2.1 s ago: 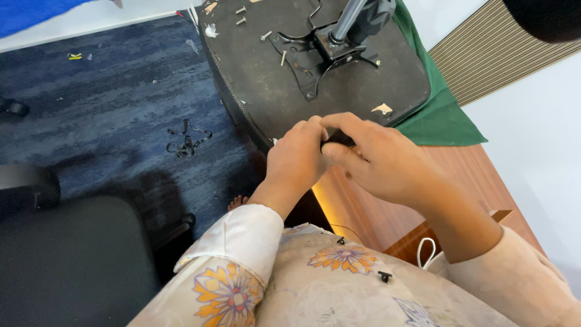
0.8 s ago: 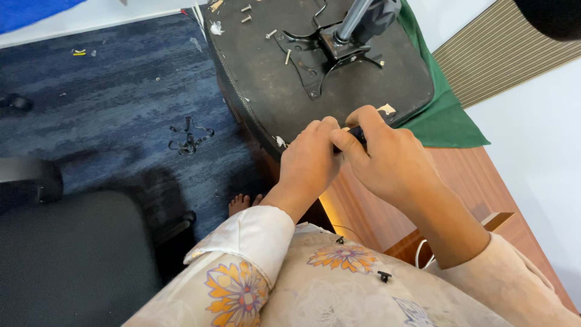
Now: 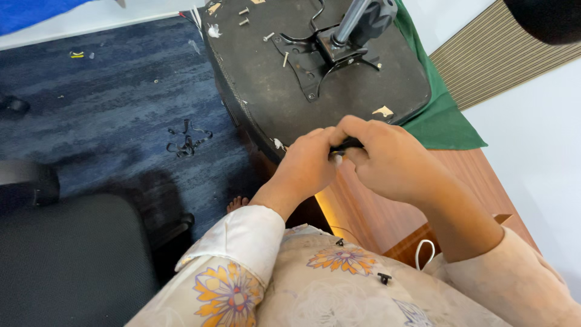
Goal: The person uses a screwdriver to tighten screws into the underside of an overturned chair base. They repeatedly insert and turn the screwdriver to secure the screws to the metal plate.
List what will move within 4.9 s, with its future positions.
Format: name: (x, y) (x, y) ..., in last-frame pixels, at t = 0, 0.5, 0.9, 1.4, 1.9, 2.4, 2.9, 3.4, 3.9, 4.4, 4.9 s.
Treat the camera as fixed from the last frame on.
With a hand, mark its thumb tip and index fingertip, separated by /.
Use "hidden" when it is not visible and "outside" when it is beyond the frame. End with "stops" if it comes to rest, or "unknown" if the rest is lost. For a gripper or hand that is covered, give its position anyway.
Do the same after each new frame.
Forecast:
right hand: (349, 151)/(336, 140) (345, 149)/(341, 136) (341, 149)/(341, 134) (341, 152)/(337, 133) (344, 147)/(334, 132) (340, 155)/(331, 147) (344, 150)/(333, 145) (351, 147)/(345, 134) (344, 153)/(352, 143) (344, 147)/(353, 145) (335, 144)/(349, 139)

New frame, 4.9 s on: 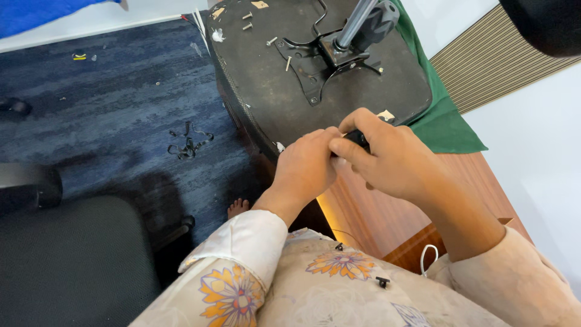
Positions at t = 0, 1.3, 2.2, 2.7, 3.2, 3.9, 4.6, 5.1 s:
left hand: (338, 158)/(339, 141) (343, 161)/(326, 142) (342, 166)/(340, 149) (339, 168)/(322, 150) (334, 167)/(329, 156) (341, 161)/(340, 145) (344, 157)/(342, 136) (347, 151)/(350, 122)
right hand: (335, 146)/(349, 142) (346, 139)/(370, 128) (352, 162)/(356, 136) (332, 142)/(360, 125) (330, 151)/(347, 138) (345, 151)/(335, 145) (352, 156)/(349, 127) (363, 143)/(363, 115)

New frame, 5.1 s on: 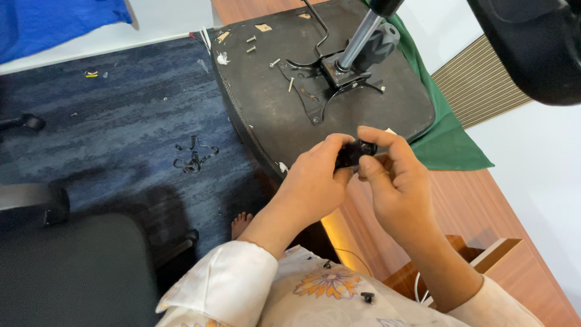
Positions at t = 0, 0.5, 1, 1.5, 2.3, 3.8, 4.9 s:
black-handled screwdriver: (351, 153) (349, 154) (355, 145) (356, 159) (334, 167) (345, 161) (342, 155)
left hand: (348, 171)/(351, 143) (347, 173)/(343, 145) (348, 164)/(348, 141) (352, 174)/(344, 154) (341, 181)/(328, 167) (340, 179)/(336, 160) (339, 174)/(327, 155)
right hand: (364, 163)/(363, 137) (359, 161)/(361, 137) (365, 139)/(367, 127) (355, 159)/(363, 149) (342, 173)/(337, 165) (344, 166)/(345, 145) (331, 154)/(338, 147)

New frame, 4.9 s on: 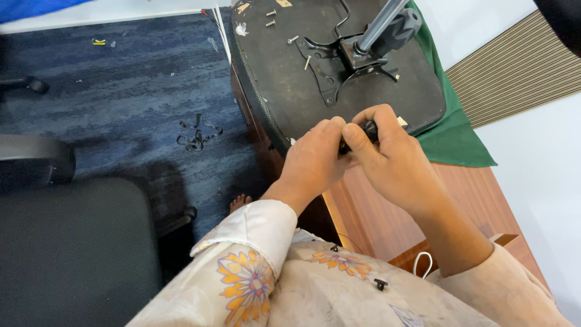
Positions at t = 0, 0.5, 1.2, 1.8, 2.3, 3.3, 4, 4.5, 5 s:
black-handled screwdriver: (358, 135) (358, 136) (364, 138) (362, 144) (355, 145) (373, 143) (371, 144) (369, 139) (360, 135)
left hand: (351, 156)/(341, 135) (350, 151)/(337, 135) (358, 160)/(343, 141) (353, 155)/(354, 141) (349, 156)/(352, 139) (356, 159)/(357, 145) (357, 161)/(355, 151) (357, 156)/(357, 143) (358, 160)/(339, 140)
right hand: (349, 131)/(356, 126) (344, 140)/(359, 129) (360, 145)/(374, 123) (361, 151)/(358, 136) (360, 153)/(361, 136) (365, 139)/(375, 133) (365, 151)/(359, 147) (370, 142)/(373, 119) (358, 141)/(362, 121)

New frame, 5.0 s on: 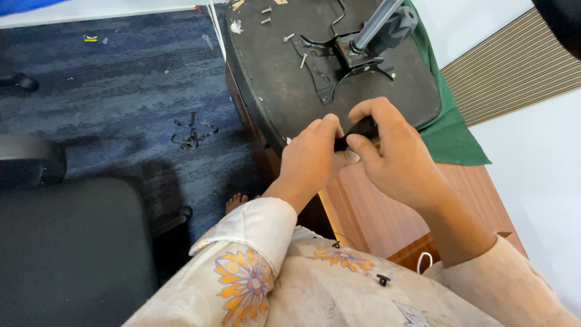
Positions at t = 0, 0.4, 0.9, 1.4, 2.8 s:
black-handled screwdriver: (356, 134) (356, 150) (357, 140) (360, 138) (353, 132)
left hand: (355, 159)/(336, 139) (346, 154)/(345, 146) (347, 158)/(352, 143) (352, 158)/(338, 140) (344, 159)/(329, 139)
right hand: (354, 139)/(358, 119) (347, 160)/(343, 154) (356, 143)/(362, 127) (354, 137)/(367, 128) (358, 136)/(365, 108)

